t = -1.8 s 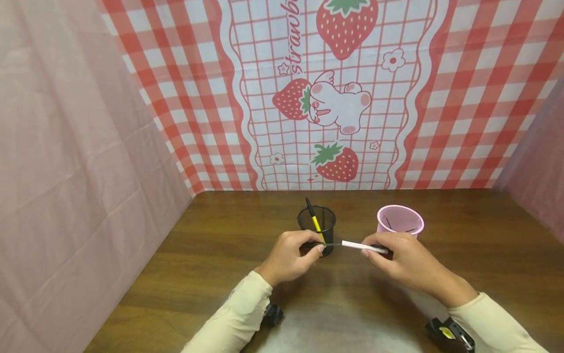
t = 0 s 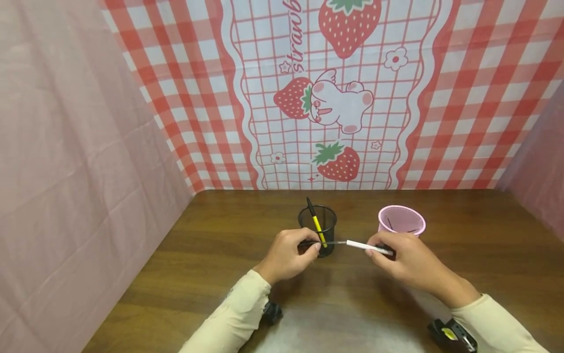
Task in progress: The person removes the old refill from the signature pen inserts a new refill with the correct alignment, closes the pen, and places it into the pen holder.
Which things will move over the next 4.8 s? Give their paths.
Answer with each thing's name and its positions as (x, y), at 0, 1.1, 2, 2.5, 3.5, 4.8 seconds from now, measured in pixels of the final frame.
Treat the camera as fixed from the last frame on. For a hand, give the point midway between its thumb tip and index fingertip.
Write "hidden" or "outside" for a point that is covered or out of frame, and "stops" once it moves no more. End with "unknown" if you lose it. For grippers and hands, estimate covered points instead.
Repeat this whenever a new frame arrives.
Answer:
white pen barrel with black end: (368, 247) (370, 247) (371, 252) (372, 255) (373, 260) (374, 269)
clear pen refill: (331, 242) (327, 239) (327, 242) (329, 242) (334, 247) (338, 253)
left hand: (324, 244) (320, 242) (322, 243) (323, 243) (329, 248) (332, 253)
right hand: (372, 251) (374, 252) (374, 255) (375, 258) (379, 268) (383, 274)

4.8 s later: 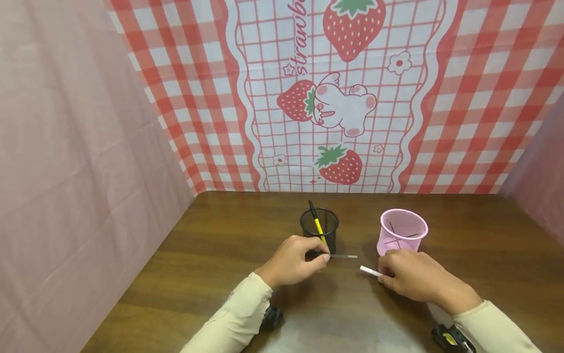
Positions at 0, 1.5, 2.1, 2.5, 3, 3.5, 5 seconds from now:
black pen grip section: (316, 254) (316, 255) (317, 256) (319, 257) (320, 257) (324, 261) (329, 262)
clear pen refill: (339, 256) (340, 257) (341, 259) (343, 259) (344, 257) (348, 261) (349, 265)
left hand: (334, 256) (334, 258) (336, 260) (337, 261) (339, 258) (344, 263) (350, 266)
right hand: (385, 278) (372, 260) (368, 260) (367, 262) (365, 262) (365, 263) (358, 268)

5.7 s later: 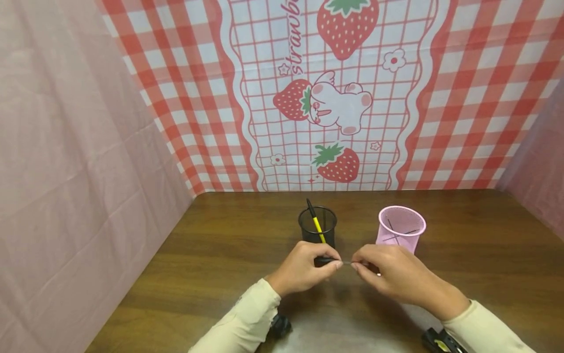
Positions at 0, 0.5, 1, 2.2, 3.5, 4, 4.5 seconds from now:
black pen grip section: (326, 260) (323, 258) (320, 256) (318, 254) (311, 248) stops
clear pen refill: (347, 262) (347, 260) (347, 257) (347, 257) (346, 252) stops
left hand: (346, 263) (342, 261) (339, 258) (337, 257) (330, 250) stops
right hand: (358, 265) (360, 262) (363, 260) (365, 261) (367, 258) (369, 259) (372, 258)

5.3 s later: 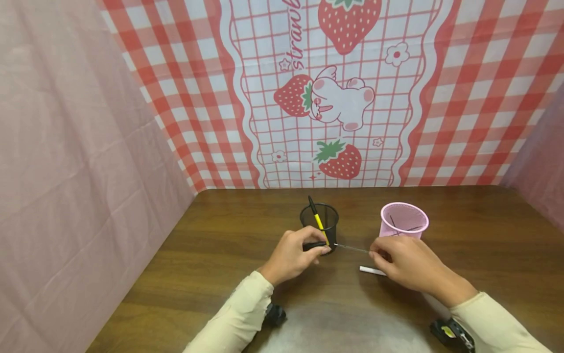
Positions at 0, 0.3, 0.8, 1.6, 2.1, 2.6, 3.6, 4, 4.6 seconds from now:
black pen grip section: (315, 244) (314, 244) (315, 244) (317, 246) (317, 246) (318, 247) (319, 247) (321, 249) (323, 252)
clear pen refill: (355, 249) (355, 252) (359, 258) (362, 263) (358, 265) stops
right hand: (376, 255) (376, 257) (378, 262) (379, 267) (379, 266) (383, 253) (387, 245) (393, 238) (400, 223)

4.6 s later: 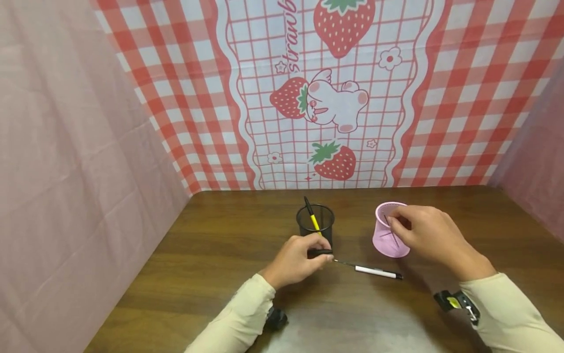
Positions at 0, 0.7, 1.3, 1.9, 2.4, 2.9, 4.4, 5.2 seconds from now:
dark ink pen refill: (391, 233) (391, 233) (391, 233) (391, 233) (395, 235) (393, 235) (407, 220) (396, 202)
right hand: (395, 222) (389, 213) (384, 217) (392, 219) (393, 219) (392, 218) (396, 195) (389, 202)

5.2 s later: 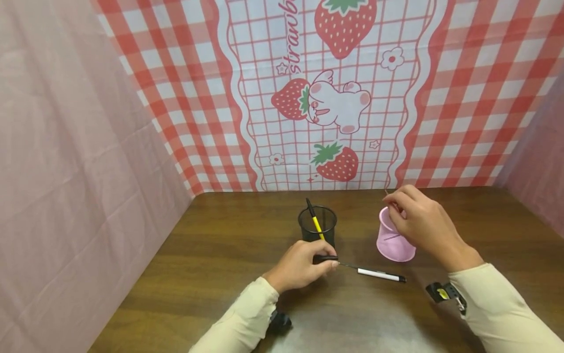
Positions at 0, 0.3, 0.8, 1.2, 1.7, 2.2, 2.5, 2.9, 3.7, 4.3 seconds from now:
dark ink pen refill: (397, 207) (395, 212) (393, 217) (393, 219) (388, 223) (388, 227) (387, 229) (380, 238) (368, 248) (365, 252)
right hand: (392, 204) (389, 211) (386, 213) (387, 215) (383, 219) (380, 222) (382, 228) (378, 237) (368, 248) (363, 253)

